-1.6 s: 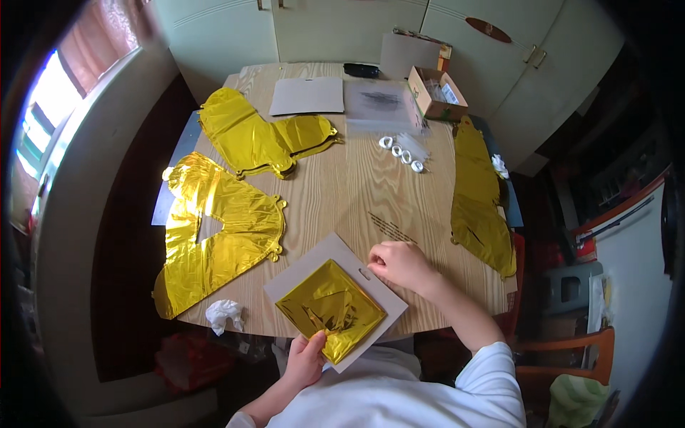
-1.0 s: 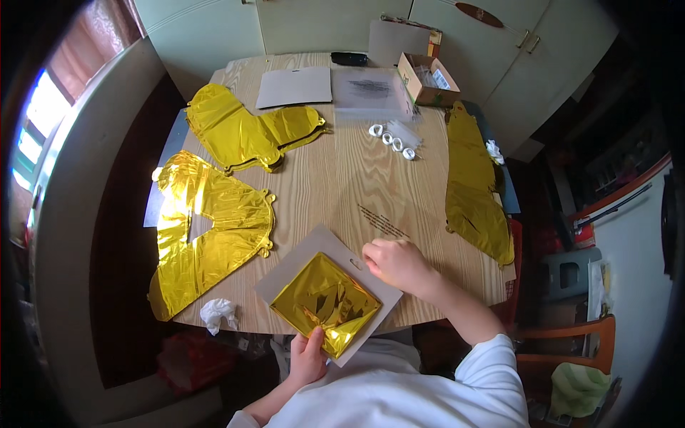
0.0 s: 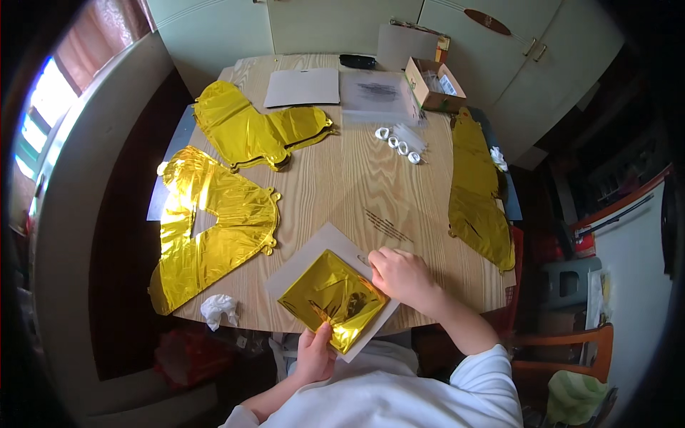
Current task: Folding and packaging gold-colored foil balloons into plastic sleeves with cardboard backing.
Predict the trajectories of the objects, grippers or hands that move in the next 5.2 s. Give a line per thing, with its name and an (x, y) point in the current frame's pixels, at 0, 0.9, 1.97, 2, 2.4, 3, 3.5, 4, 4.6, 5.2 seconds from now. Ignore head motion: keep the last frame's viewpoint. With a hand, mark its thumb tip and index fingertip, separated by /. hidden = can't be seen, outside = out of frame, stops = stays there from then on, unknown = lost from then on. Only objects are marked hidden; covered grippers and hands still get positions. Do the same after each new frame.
folded gold foil balloon with cardboard backing: (333, 296) (328, 291) (333, 306) (333, 307) (335, 312) (343, 303) (345, 298) (349, 293) (354, 282) (360, 278)
clear plastic sleeve with warning text: (386, 229) (379, 233) (359, 263) (359, 266) (355, 278) (351, 277) (349, 279) (352, 278) (356, 274) (360, 273)
left hand: (324, 323)/(331, 314) (328, 320)/(335, 309) (337, 338)/(342, 325) (337, 338)/(343, 327) (327, 350)/(334, 346) (339, 349)/(345, 350) (329, 342)/(348, 341) (315, 340)/(348, 339) (329, 340)/(359, 330) (362, 360)/(370, 337)
right hand: (375, 268)/(378, 265) (367, 273)/(369, 273) (337, 297)/(339, 298) (336, 300)/(337, 301) (329, 312)/(335, 315) (334, 323)/(337, 323) (345, 346)/(328, 325) (343, 338)/(335, 325) (353, 325)/(348, 312) (364, 325)/(365, 300)

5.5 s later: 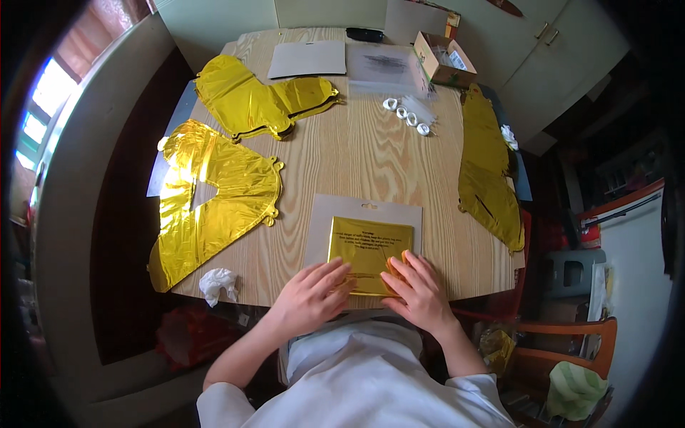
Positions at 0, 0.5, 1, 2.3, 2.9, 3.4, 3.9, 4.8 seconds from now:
folded gold foil balloon with cardboard backing: (367, 251) (367, 245) (364, 232) (361, 216) (353, 210) (359, 217) (355, 219) (353, 219)
clear plastic sleeve with warning text: (367, 246) (367, 240) (364, 225) (361, 218) (353, 211) (359, 218) (352, 216) (352, 217)
small white ribbon coil: (423, 129) (423, 129) (423, 129) (411, 145) hidden hidden hidden hidden
left hand: (345, 300)/(352, 282) (335, 287)/(344, 272) (339, 263)/(345, 246) (302, 227)/(302, 221) (314, 233)/(313, 229) (323, 241)/(317, 238) (324, 254)/(322, 247) (382, 247)/(390, 206)
right hand: (385, 301)/(385, 275) (391, 290)/(387, 276) (387, 267)/(382, 256) (419, 157)/(420, 152) (372, 239)/(373, 237) (346, 297)/(349, 255) (338, 304)/(349, 251) (429, 144)/(428, 140)

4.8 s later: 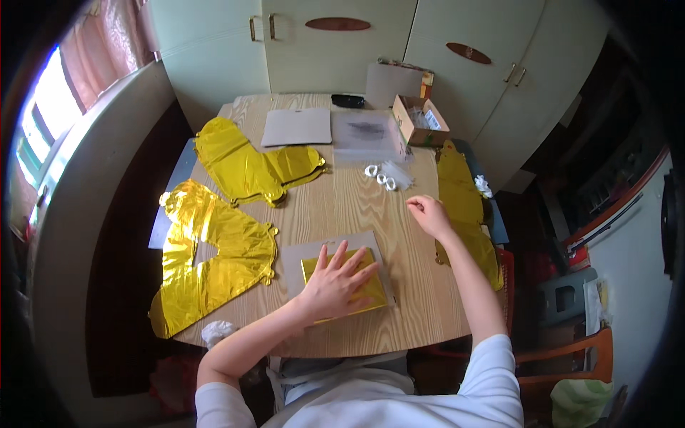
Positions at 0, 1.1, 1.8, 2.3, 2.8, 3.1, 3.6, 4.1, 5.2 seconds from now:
clear plastic straw: hidden (411, 171) (390, 318) (392, 315) (392, 314) (394, 312) (388, 301) (388, 292) hidden
right hand: (410, 205)/(408, 201) (411, 171)/(417, 172) (396, 333)/(397, 330) (398, 329)/(400, 326) (398, 330)/(399, 327) (400, 327)/(401, 323) (390, 316)/(395, 307) (393, 319)/(391, 303) (379, 319)/(382, 282)

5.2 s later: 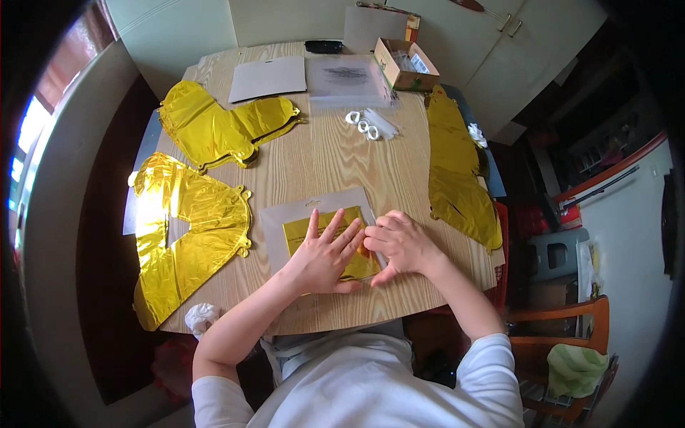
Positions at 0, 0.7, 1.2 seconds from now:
right hand: (370, 284)/(370, 242) (356, 311)/(351, 280) (356, 308)/(351, 278)

